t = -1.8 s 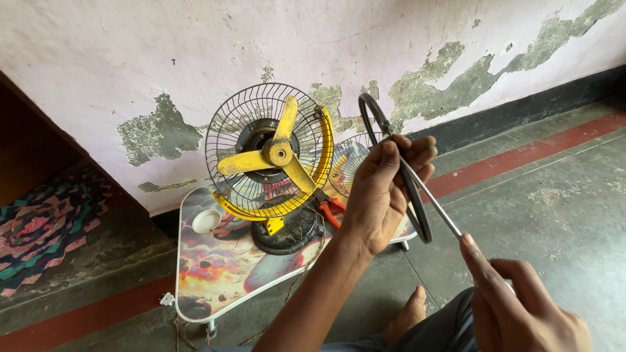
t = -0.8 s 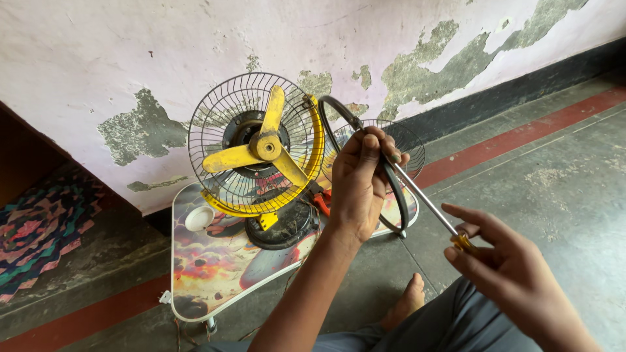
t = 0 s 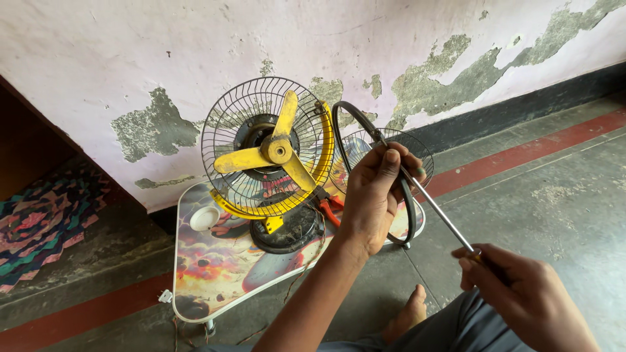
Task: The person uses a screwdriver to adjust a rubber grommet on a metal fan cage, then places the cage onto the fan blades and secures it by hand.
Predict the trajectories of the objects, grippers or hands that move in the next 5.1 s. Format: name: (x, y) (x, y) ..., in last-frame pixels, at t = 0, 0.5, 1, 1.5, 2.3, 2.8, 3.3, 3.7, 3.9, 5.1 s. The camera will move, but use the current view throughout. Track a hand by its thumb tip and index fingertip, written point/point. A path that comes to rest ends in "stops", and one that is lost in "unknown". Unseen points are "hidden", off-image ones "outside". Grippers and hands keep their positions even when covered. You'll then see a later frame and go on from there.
black fan guard rim ring: (375, 173) (373, 176) (371, 175) (367, 166) (360, 173) (350, 164) (353, 173) (353, 172) (350, 164) (350, 169)
yellow-handled screwdriver: (455, 231) (448, 229) (452, 247) (454, 233) (449, 233) (441, 233) (438, 235) (439, 243) (443, 227) (436, 233)
left hand: (392, 153)/(404, 154) (391, 151)/(400, 157) (399, 157)/(408, 162) (396, 161)/(406, 160) (388, 161)/(398, 161) (376, 156)/(383, 157) (374, 165)/(380, 166) (379, 162)/(387, 166) (383, 159)/(391, 167) (369, 161)/(380, 159)
right hand: (467, 265)/(457, 251) (463, 278)/(468, 249) (472, 276)/(443, 288) (465, 268)/(469, 265) (469, 276)/(463, 267) (482, 264)/(451, 268) (459, 264)/(459, 264) (473, 274)/(449, 288) (465, 275)/(463, 269) (451, 270)/(445, 259)

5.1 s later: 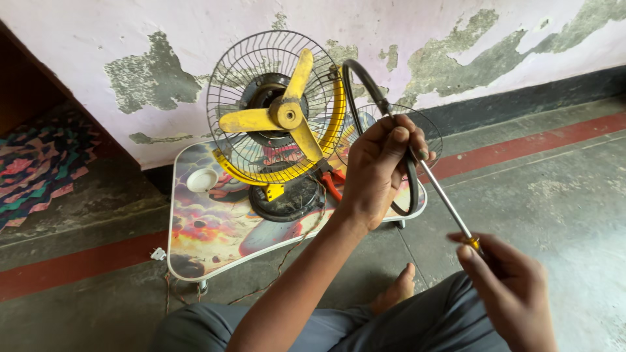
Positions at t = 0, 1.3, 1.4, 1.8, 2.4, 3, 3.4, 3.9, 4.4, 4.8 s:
black fan guard rim ring: (380, 137) (378, 133) (376, 131) (376, 131) (373, 137) (379, 156) (357, 206) (265, 283) (288, 292) (290, 256)
yellow-handled screwdriver: (454, 213) (436, 223) (434, 221) (426, 218) (444, 218) (514, 294) (475, 254) (419, 266) (388, 212) (369, 193)
left hand: (403, 129)/(414, 129) (399, 131)/(399, 137) (393, 129)/(396, 132) (389, 125)/(393, 126) (384, 133)/(395, 138) (398, 205)/(409, 216) (339, 269)/(352, 281) (226, 337)/(219, 329) (231, 333)/(218, 324) (248, 266)/(245, 255)
right hand: (467, 250)/(459, 240) (471, 256)/(431, 262) (472, 254)/(438, 265) (441, 263)/(433, 255) (459, 247)/(468, 239) (501, 286)/(507, 283) (473, 271)/(471, 268) (414, 263)/(414, 258) (395, 226)/(397, 211) (376, 197)/(379, 185)

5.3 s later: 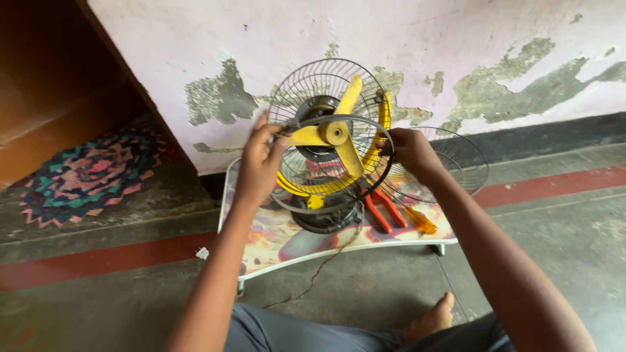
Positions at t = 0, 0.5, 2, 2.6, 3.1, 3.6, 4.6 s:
black fan guard rim ring: (331, 164) (325, 162) (243, 171) (232, 193) (272, 195) (302, 186) (309, 122)
wire fan front cage with yellow cap: (433, 165) (433, 165) (481, 160) (403, 120) (334, 123) (330, 128) (329, 121)
left hand: (285, 137)/(284, 131) (279, 130)/(282, 127) (128, 166)/(140, 167) (117, 186)/(136, 191) (189, 151)/(202, 153) (224, 145)/(235, 155) (240, 181)/(250, 187)
right hand: (381, 144)/(381, 137) (376, 151)/(378, 145) (516, 186)/(507, 178) (471, 77)/(467, 96) (395, 82)/(394, 103) (385, 82)/(387, 107) (393, 75)/(391, 100)

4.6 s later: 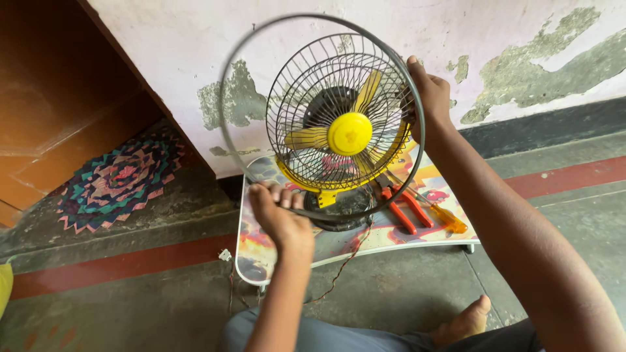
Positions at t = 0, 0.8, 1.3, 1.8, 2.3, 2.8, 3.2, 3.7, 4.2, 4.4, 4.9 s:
black fan guard rim ring: (323, 117) (348, 115) (345, 112) (345, 114) (348, 112) (348, 114) (360, 117) (619, 138) (469, 161) (458, 181) (436, 183)
wire fan front cage with yellow cap: (343, 115) (350, 121) (348, 119) (347, 124) (350, 127) (353, 141) (365, 156) (354, 168) (309, 150) (308, 141) (311, 134)
left hand: (254, 184)/(265, 189) (312, 189)/(316, 185) (272, 142)/(273, 141) (295, 145)/(273, 130) (307, 149)/(277, 132) (271, 158)/(276, 133) (261, 157)/(286, 166) (253, 159)/(266, 187) (213, 167)/(229, 194) (211, 163)/(230, 193) (220, 145)/(236, 173)
right hand: (414, 58)/(413, 87) (410, 58)/(402, 66) (409, 56)/(401, 67) (410, 57)/(400, 71) (408, 57)/(400, 73) (424, 65)/(416, 78) (462, 66)/(444, 83) (541, 67)/(520, 77) (522, 156)/(514, 164) (513, 167)/(506, 168) (475, 149)/(485, 159)

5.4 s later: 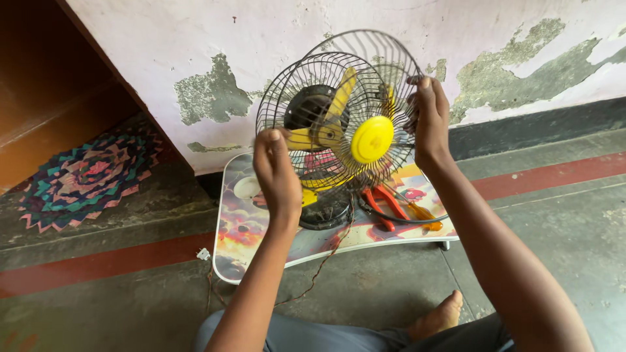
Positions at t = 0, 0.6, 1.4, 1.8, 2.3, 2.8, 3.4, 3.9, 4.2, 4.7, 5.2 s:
wire fan front cage with yellow cap: (354, 115) (333, 124) (328, 126) (328, 126) (326, 128) (325, 128) (326, 130) (325, 124) (325, 127) stops
left hand: (271, 134)/(284, 146) (273, 134)/(258, 119) (266, 129)/(254, 109) (265, 127)/(253, 109) (279, 120)/(260, 113) (282, 117)/(256, 107) (276, 121)/(252, 112) (276, 119)/(250, 105) (278, 122)/(249, 107) (276, 126)/(251, 111) (276, 129)/(250, 112)
right hand: (426, 80)/(413, 93) (397, 95)/(395, 94) (382, 104)/(393, 91) (382, 105)/(392, 91) (388, 100)/(393, 98) (388, 100)/(391, 99) (388, 98)/(394, 96) (386, 95)/(393, 89) (386, 98)/(393, 89) stops

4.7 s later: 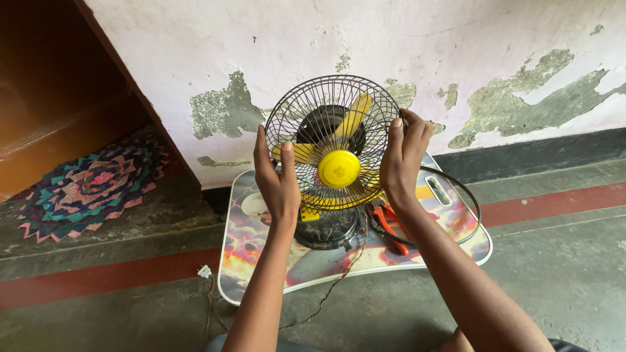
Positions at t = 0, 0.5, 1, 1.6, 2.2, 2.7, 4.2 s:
left hand: (286, 144)/(260, 127) (286, 146)/(259, 129) (283, 144)/(261, 127) (283, 143)/(259, 127) (274, 166)/(254, 149) (285, 178)/(260, 164) (284, 179)/(259, 165)
right hand: (398, 122)/(401, 114) (400, 122)/(400, 114) (397, 120)/(400, 115) (395, 119)/(399, 116) (376, 101)/(385, 88) (359, 89)/(365, 80) (355, 91)/(365, 82)

